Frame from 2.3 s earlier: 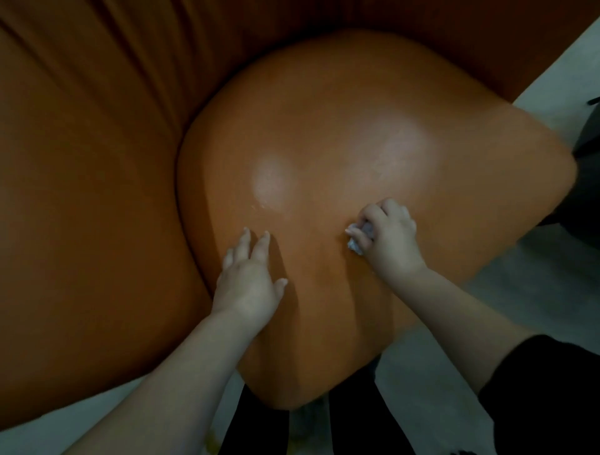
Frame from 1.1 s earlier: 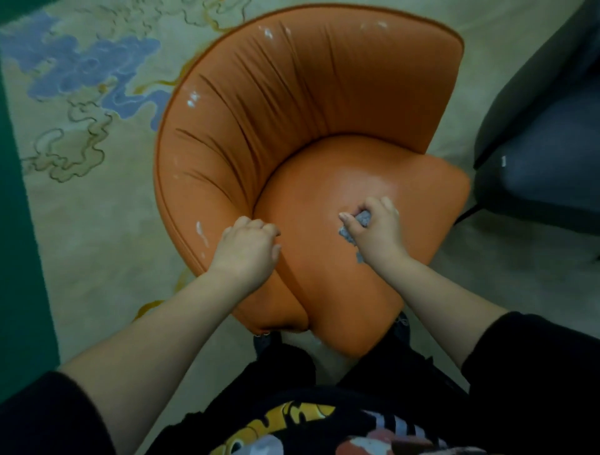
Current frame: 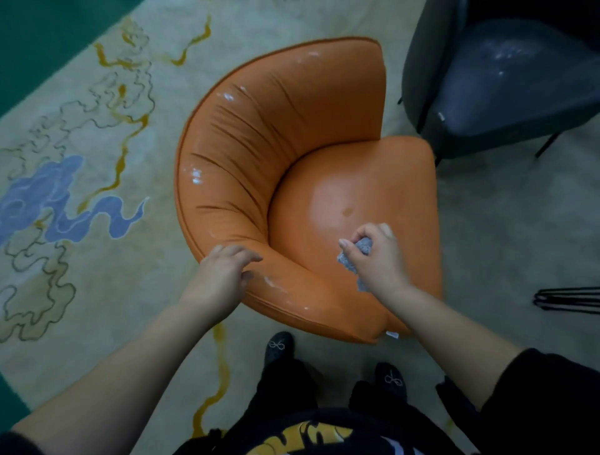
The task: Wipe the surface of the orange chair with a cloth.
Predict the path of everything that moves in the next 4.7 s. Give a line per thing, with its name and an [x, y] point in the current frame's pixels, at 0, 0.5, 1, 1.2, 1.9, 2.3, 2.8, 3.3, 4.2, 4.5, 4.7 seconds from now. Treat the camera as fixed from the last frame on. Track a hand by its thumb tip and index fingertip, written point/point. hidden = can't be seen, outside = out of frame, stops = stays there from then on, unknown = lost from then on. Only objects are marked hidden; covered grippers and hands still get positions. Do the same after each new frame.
small blue-gray cloth: [355, 254] [286, 282] [283, 282] [275, 284] [270, 285] [266, 280] [281, 279] [314, 290] [331, 290] [281, 264] [320, 281]
left hand: [250, 272]/[259, 256] [238, 289]/[254, 262] [237, 291]/[252, 261] [237, 289]/[252, 260] [239, 289]/[254, 260] stops
right hand: [340, 240]/[353, 246] [278, 272]/[287, 266] [279, 287]/[279, 267] [267, 289]/[267, 267] [270, 289]/[270, 270] [266, 287]/[264, 269] [277, 287]/[271, 270] [310, 291]/[309, 277] [324, 290]/[323, 277] [276, 267]/[274, 255] [314, 278]/[314, 266]

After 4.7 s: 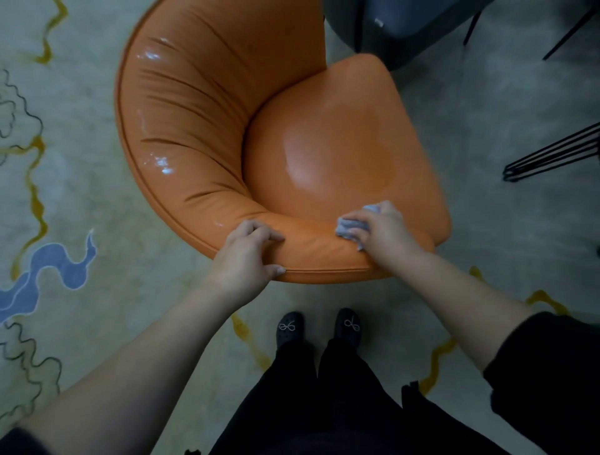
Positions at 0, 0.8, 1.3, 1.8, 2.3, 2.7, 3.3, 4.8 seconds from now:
small blue-gray cloth: [356, 227] [265, 220] [260, 221] [260, 221] [269, 211] [261, 210] [191, 175] [155, 144]
left hand: [283, 269]/[282, 236] [193, 230]/[210, 197] [196, 230]/[210, 199] [194, 230]/[209, 198] [196, 228]/[210, 195] [181, 195]/[196, 176] [130, 126]/[142, 112] [131, 132]/[147, 116]
right hand: [349, 227]/[342, 215] [255, 225]/[249, 210] [253, 224]/[252, 206] [252, 223]/[251, 206] [262, 212]/[260, 203] [254, 207]/[254, 195] [185, 168]/[191, 152] [153, 147]/[145, 128]

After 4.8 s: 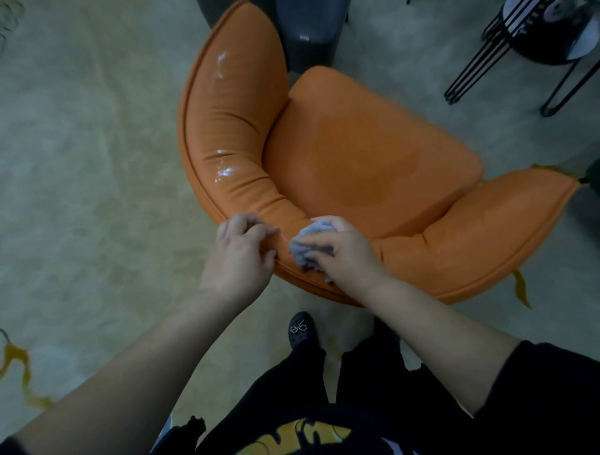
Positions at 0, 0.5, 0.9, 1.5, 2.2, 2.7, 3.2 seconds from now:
small blue-gray cloth: [312, 246] [323, 251] [317, 247] [324, 243] [296, 228] [311, 216] [311, 212]
left hand: [267, 253]/[271, 229] [268, 253]/[271, 228] [272, 255]/[273, 228] [271, 253]/[273, 230] [267, 252]/[266, 227] [272, 256]/[266, 225] [273, 252]/[256, 218]
right hand: [308, 251]/[294, 238] [308, 275]/[318, 268] [299, 263]/[308, 260] [311, 258]/[310, 248] [291, 241]/[291, 234] [306, 221]/[297, 208] [304, 212]/[297, 201]

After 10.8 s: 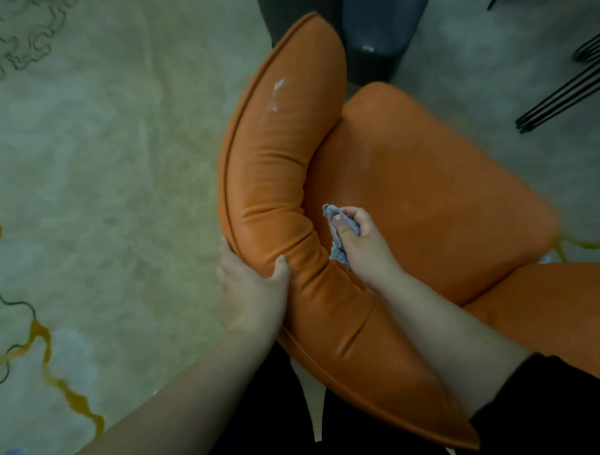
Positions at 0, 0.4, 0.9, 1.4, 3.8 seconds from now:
small blue-gray cloth: [339, 232] [303, 194] [304, 154] [280, 102] [324, 99]
left hand: [278, 251]/[220, 236] [242, 212]/[216, 164] [247, 122]/[236, 102] [244, 108]/[247, 98] [250, 92]/[252, 99]
right hand: [335, 213]/[333, 209] [301, 172]/[302, 172] [315, 129]/[309, 131] [261, 100]/[271, 95] [322, 86]/[326, 85]

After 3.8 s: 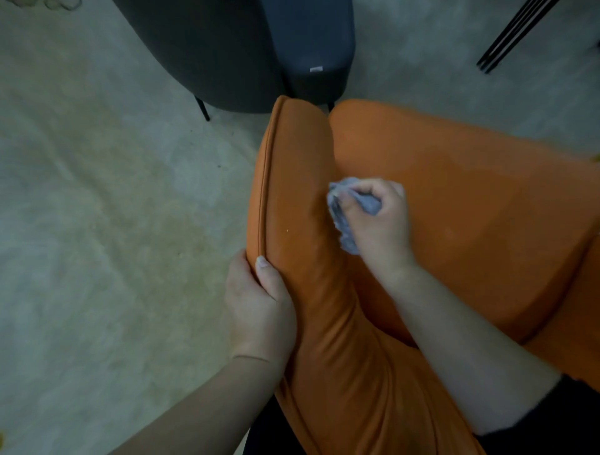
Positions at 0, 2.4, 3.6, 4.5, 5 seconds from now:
small blue-gray cloth: [351, 210] [346, 234] [347, 286] [309, 105] outside
left hand: [255, 256]/[254, 249] [252, 256]/[253, 250] [253, 271]/[233, 222] [171, 108]/[174, 72] outside
right hand: [339, 193]/[346, 193] [338, 228]/[337, 216] [345, 257]/[338, 259] [312, 79]/[299, 66] outside

